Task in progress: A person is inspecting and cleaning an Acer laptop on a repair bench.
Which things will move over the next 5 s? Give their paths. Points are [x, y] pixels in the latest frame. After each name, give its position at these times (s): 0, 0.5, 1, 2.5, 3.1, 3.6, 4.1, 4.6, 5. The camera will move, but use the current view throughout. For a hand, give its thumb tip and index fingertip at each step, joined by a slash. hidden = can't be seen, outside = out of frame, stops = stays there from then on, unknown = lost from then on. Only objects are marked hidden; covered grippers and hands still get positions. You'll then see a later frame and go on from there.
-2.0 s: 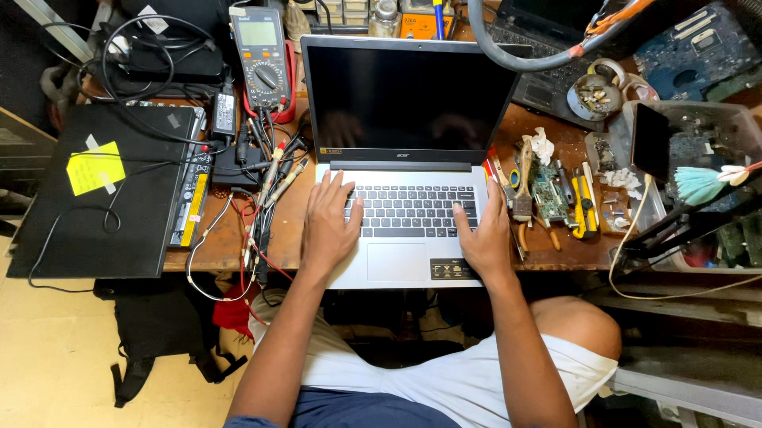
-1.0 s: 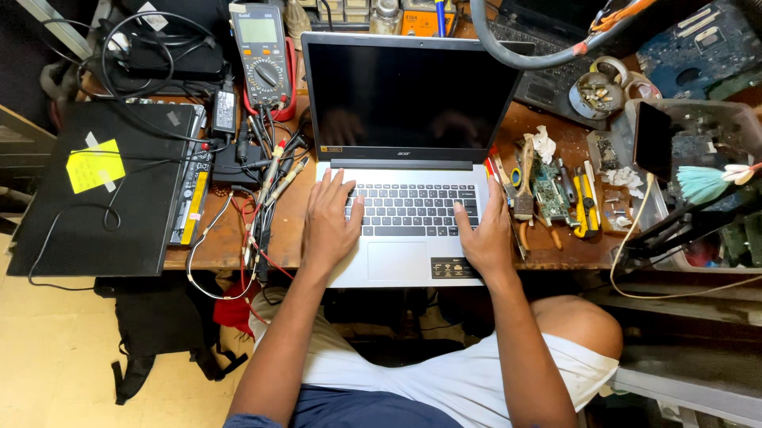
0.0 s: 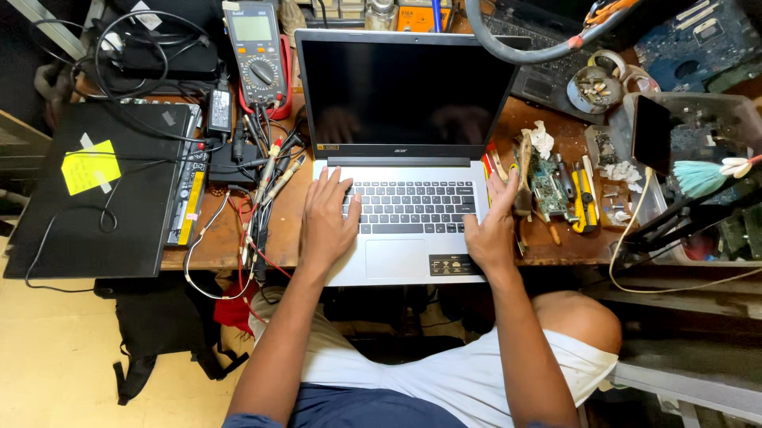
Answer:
right hand: [475, 219]/[513, 171] [475, 219]/[517, 170] [474, 217]/[512, 170] [467, 243]/[493, 236] [494, 231]/[489, 228] [487, 247]/[490, 226] stops

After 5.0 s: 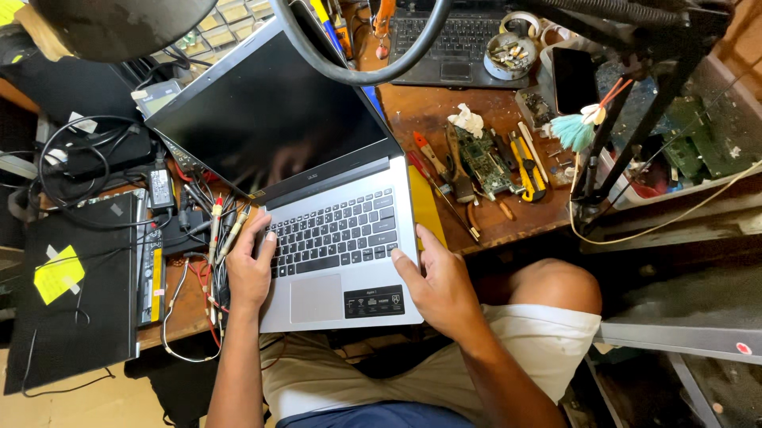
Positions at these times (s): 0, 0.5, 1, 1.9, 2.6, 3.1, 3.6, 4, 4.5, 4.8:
right hand: [395, 254]/[410, 226] [396, 254]/[409, 228] [389, 251]/[409, 227] [405, 236]/[413, 222] [398, 228]/[430, 208] [427, 204]/[427, 189] [442, 202]/[433, 176] [381, 221]/[379, 204] [375, 229]/[376, 217] [374, 227]/[375, 219]

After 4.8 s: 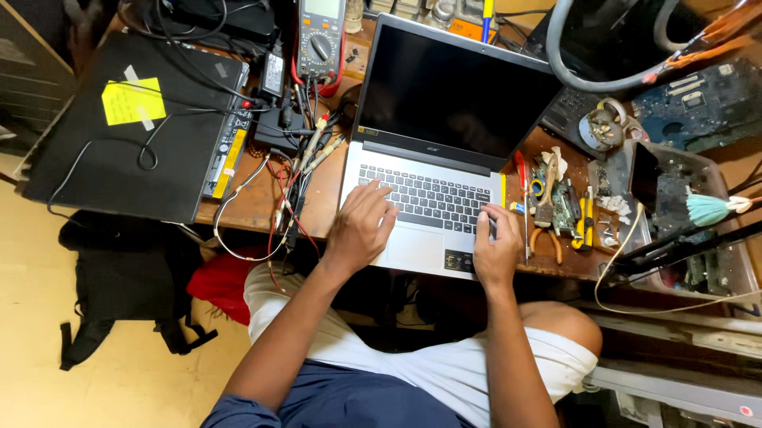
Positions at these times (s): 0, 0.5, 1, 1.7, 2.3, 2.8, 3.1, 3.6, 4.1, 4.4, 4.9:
wooden-handled paintbrush: [548, 193] [548, 193] [556, 188] [541, 174] [475, 160] [434, 158] [372, 152] [547, 183] [375, 139] [575, 175] [340, 119]
left hand: [399, 210]/[391, 209] [397, 208]/[384, 218] [395, 202]/[396, 197] [395, 201]/[393, 192] [397, 204]/[378, 175] [401, 209]/[376, 176] [375, 205]/[360, 172] [394, 205]/[374, 173] [390, 217]/[371, 176] [392, 206]/[376, 174] [390, 208]/[380, 194]
right hand: [482, 214]/[481, 208] [477, 212]/[475, 210] [545, 203]/[567, 196] [537, 168]/[538, 158] [457, 154]/[461, 160] [442, 147]/[442, 151] [363, 156]/[367, 145] [549, 172]/[552, 171] [369, 152]/[370, 135] [552, 160]/[557, 159] [336, 119]/[339, 106]

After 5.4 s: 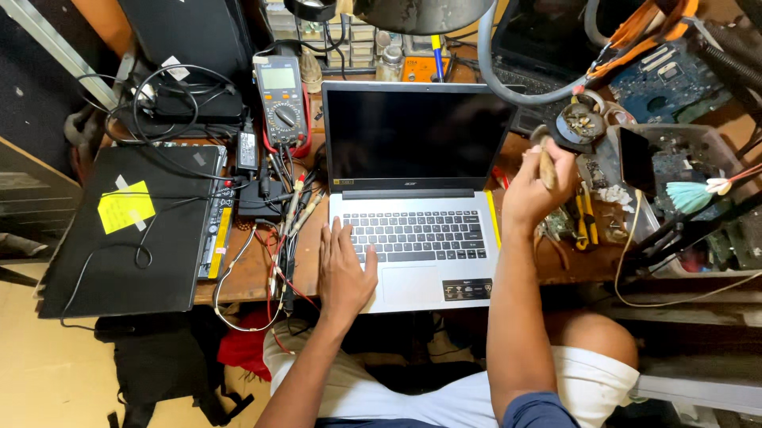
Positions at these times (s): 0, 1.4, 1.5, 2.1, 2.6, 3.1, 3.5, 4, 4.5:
wooden-handled paintbrush: [545, 158] [329, 151] [289, 162] [328, 200] [501, 193] [397, 208] [392, 195] [503, 186] [324, 188]
right hand: [520, 145]/[528, 140] [337, 143]/[337, 137] [287, 158]/[280, 144] [325, 207]/[324, 198] [483, 193]/[481, 188] [403, 204]/[403, 204] [380, 193]/[380, 188] [494, 182]/[494, 175] [315, 196]/[310, 183]

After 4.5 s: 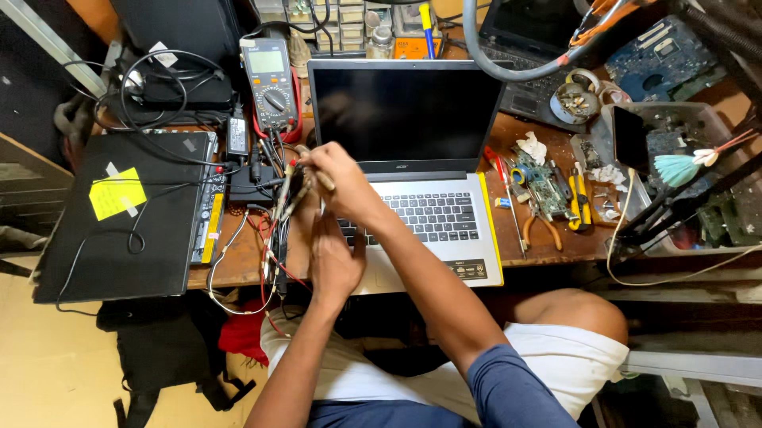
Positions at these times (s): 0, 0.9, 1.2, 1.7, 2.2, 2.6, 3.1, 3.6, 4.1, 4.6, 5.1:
wooden-handled paintbrush: [314, 169] [288, 116] [321, 156] [347, 94] [396, 128] [409, 186] [486, 154] [521, 115] [492, 186] [504, 116] [408, 174]
right hand: [306, 177]/[300, 164] [284, 124]/[276, 116] [321, 164]/[316, 158] [334, 113]/[327, 112] [385, 146]/[377, 139] [405, 190]/[399, 185] [486, 159]/[474, 155] [506, 123]/[498, 118] [482, 191]/[474, 186] [498, 103]/[494, 96] [411, 169]/[407, 166]

